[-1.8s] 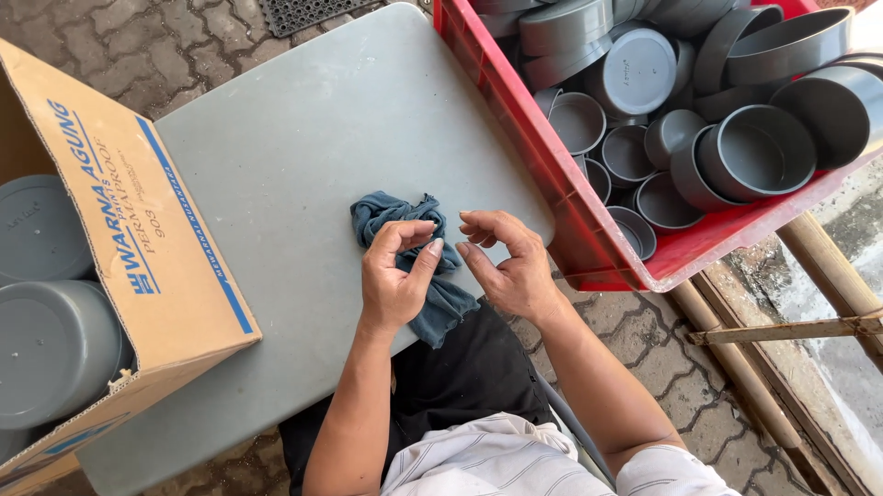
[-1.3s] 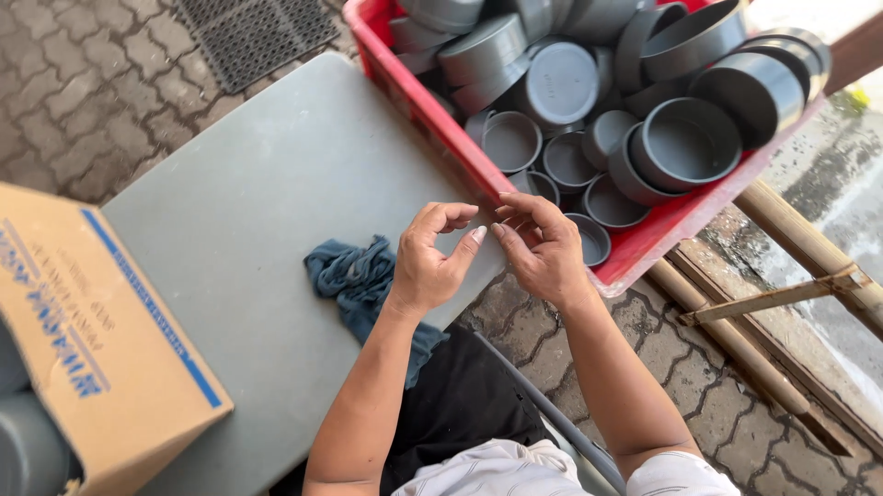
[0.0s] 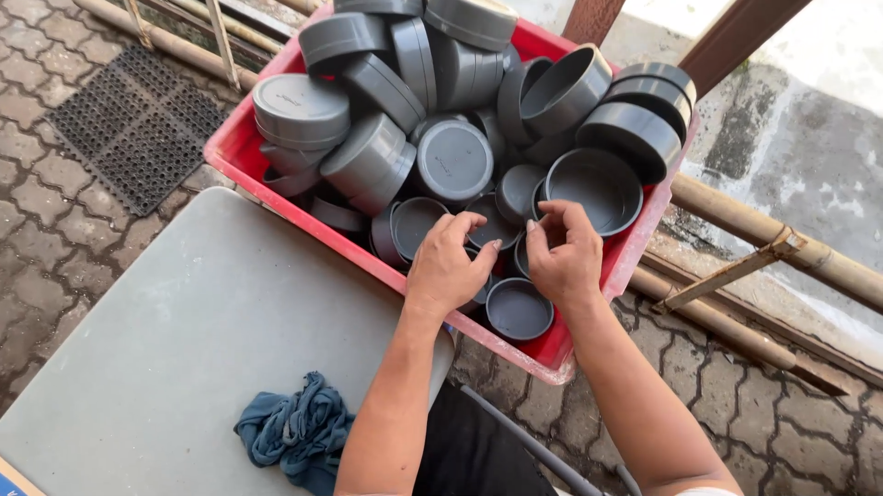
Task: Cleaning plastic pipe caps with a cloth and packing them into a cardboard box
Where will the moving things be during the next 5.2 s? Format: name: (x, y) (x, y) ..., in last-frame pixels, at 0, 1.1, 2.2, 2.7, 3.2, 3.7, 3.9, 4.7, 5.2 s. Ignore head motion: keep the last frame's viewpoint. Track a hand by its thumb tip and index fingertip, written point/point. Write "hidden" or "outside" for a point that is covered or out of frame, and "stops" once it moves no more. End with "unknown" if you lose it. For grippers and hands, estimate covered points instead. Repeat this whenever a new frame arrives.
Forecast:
gray plastic pipe cap: (592, 193) (580, 192) (558, 195) (528, 211) (541, 212) (529, 234) (487, 293) outside outside
left hand: (496, 247)/(486, 223) (574, 226)/(565, 209) (559, 179)/(535, 168) (533, 162)/(498, 210) (526, 237)/(550, 146) (530, 284)/(517, 172) (481, 354)/(461, 234) outside outside
right hand: (534, 224)/(539, 207) (584, 199)/(597, 190) (577, 205)/(623, 161) (517, 260)/(571, 172) (543, 260)/(586, 179) (536, 308)/(577, 192) (517, 376)/(536, 253) outside/(239, 468) outside

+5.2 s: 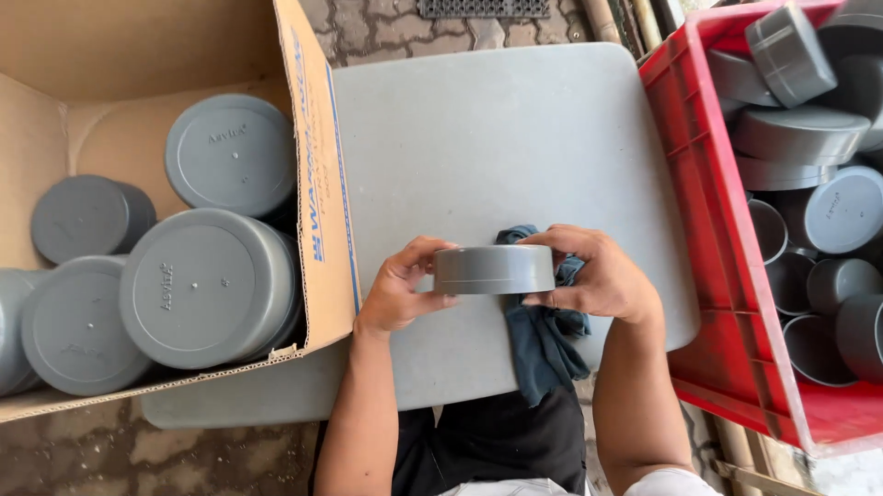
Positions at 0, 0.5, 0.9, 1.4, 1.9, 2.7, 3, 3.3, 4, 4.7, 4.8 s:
gray plastic pipe cap: (493, 269) (452, 266) (458, 270) (461, 271) (458, 276) (460, 293) (458, 290) (453, 290) stops
blue cloth: (541, 320) (535, 295) (524, 303) (493, 325) (487, 345) (497, 323) (481, 347) (486, 317) (469, 316) (468, 340) (467, 344)
left hand: (462, 304)/(455, 249) (465, 315)/(428, 269) (478, 324)/(439, 280) (467, 331)/(458, 261) (467, 320)/(456, 283) (472, 344)/(464, 299) (463, 333)/(455, 294) (460, 337)/(450, 291) (456, 329)/(453, 270) stops
right hand: (521, 301)/(523, 250) (519, 322)/(540, 241) (536, 283)/(558, 277) (469, 285)/(487, 241) (458, 327)/(469, 280) (490, 269)/(493, 239) (461, 317)/(473, 283) (473, 258)/(479, 223) (460, 275)/(476, 238) (461, 316)/(475, 281) (461, 302)/(473, 269)

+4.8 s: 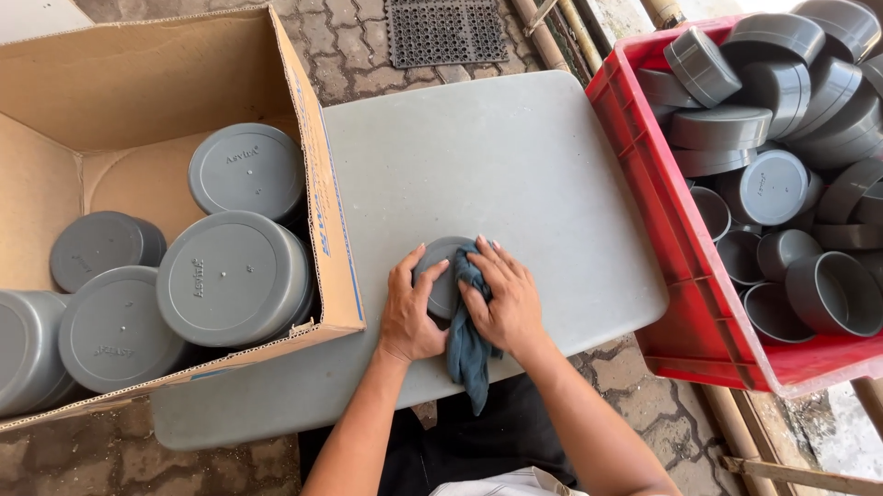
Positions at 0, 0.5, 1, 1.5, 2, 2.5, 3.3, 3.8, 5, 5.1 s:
blue cloth: (469, 331) (462, 335) (467, 316) (471, 307) (470, 324) (463, 320) (465, 327) (459, 334) stops
left hand: (459, 315)/(446, 260) (433, 290)/(445, 276) (438, 294)/(445, 251) (459, 306)/(448, 259) (457, 311)/(450, 260) (452, 310)/(451, 254) (445, 288)/(447, 262) (446, 287)/(443, 269) (442, 288)/(453, 264) (447, 295)/(454, 272)
right hand: (460, 285)/(468, 255) (452, 303)/(462, 271) (463, 269)/(466, 239) (468, 256)/(468, 226) (465, 285)/(469, 253) (465, 283)/(465, 253) (463, 297)/(471, 260) (459, 314)/(464, 284) (456, 303)/(462, 268) (455, 323)/(461, 288)

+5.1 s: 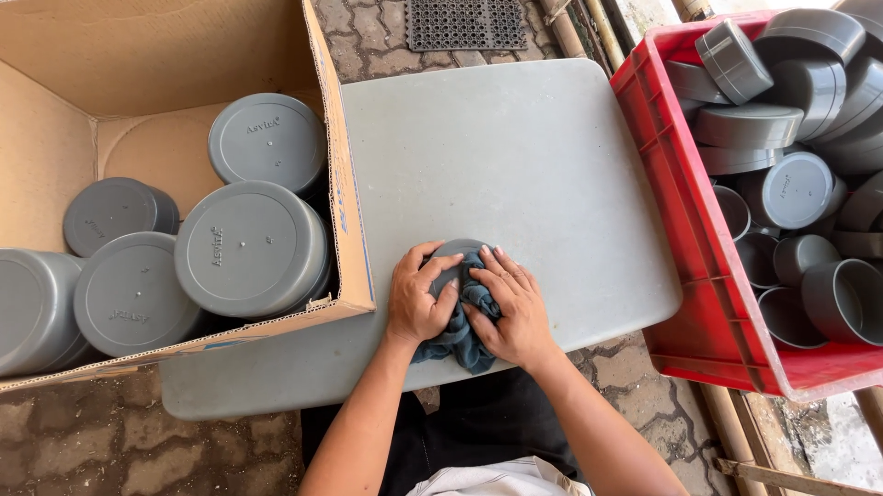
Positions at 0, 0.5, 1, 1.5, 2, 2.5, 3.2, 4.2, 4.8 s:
blue cloth: (461, 320) (462, 306) (472, 301) (472, 307) (455, 316) (463, 307) (474, 289) (461, 320) (460, 317)
left hand: (455, 280)/(463, 257) (448, 273)/(451, 249) (450, 271)/(452, 251) (451, 277)/(448, 258) (444, 266)/(453, 250) (445, 267)/(452, 250) (446, 270)/(451, 247) stops
right hand: (461, 308)/(470, 274) (461, 277)/(476, 240) (470, 266)/(481, 235) (469, 273)/(481, 238) (428, 342)/(463, 277) (454, 294)/(474, 249) (458, 273)/(474, 236) (453, 318)/(466, 281) (452, 321)/(469, 281)

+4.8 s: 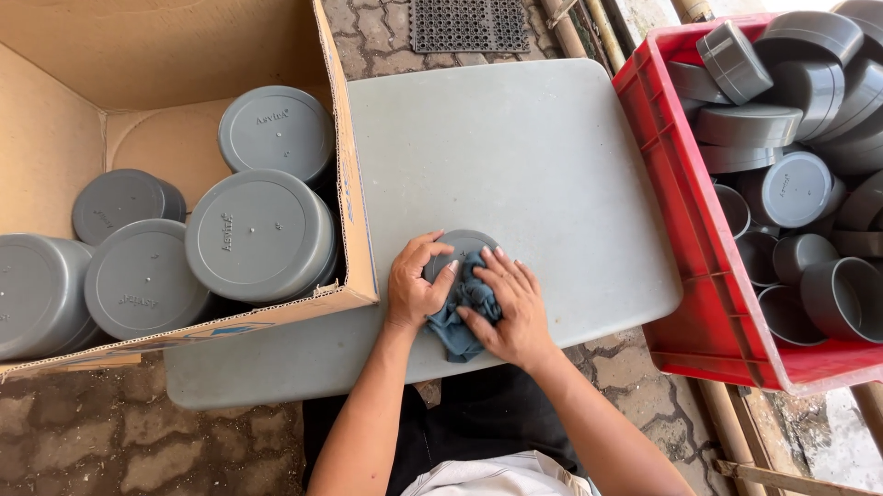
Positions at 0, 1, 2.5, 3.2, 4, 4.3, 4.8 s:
blue cloth: (464, 307) (494, 302) (495, 290) (490, 280) (485, 289) (474, 301) (468, 303)
right hand: (456, 311)/(473, 272) (489, 317)/(480, 284) (484, 260)/(488, 237) (479, 257)/(491, 226) (476, 272)/(495, 246) (457, 293)/(474, 259) (450, 305)/(471, 264)

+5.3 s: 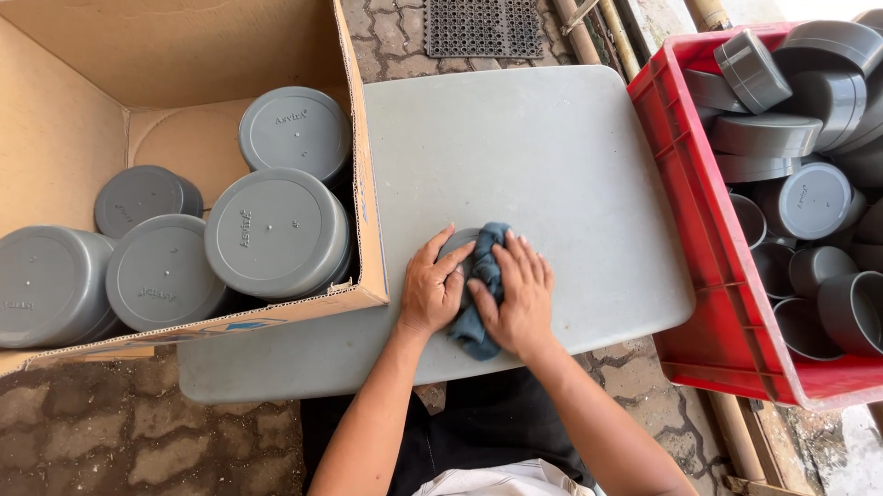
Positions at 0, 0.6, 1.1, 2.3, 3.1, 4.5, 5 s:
gray plastic pipe cap: (468, 266) (471, 267) (469, 270) (476, 262) (468, 262) (469, 278) (472, 288)
blue cloth: (481, 292) (488, 289) (490, 291) (478, 299) (507, 292) (495, 280) (489, 281)
left hand: (457, 268)/(475, 245) (466, 270)/(475, 246) (466, 278)/(468, 257) (462, 265)/(473, 245) (475, 312)/(462, 258) (474, 298)/(474, 246) (478, 291)/(486, 259)
right hand: (469, 286)/(493, 249) (483, 271)/(501, 242) (485, 271)/(506, 243) (467, 299)/(481, 261) (530, 262)/(534, 239) (489, 277)/(498, 255) (491, 280)/(493, 257)

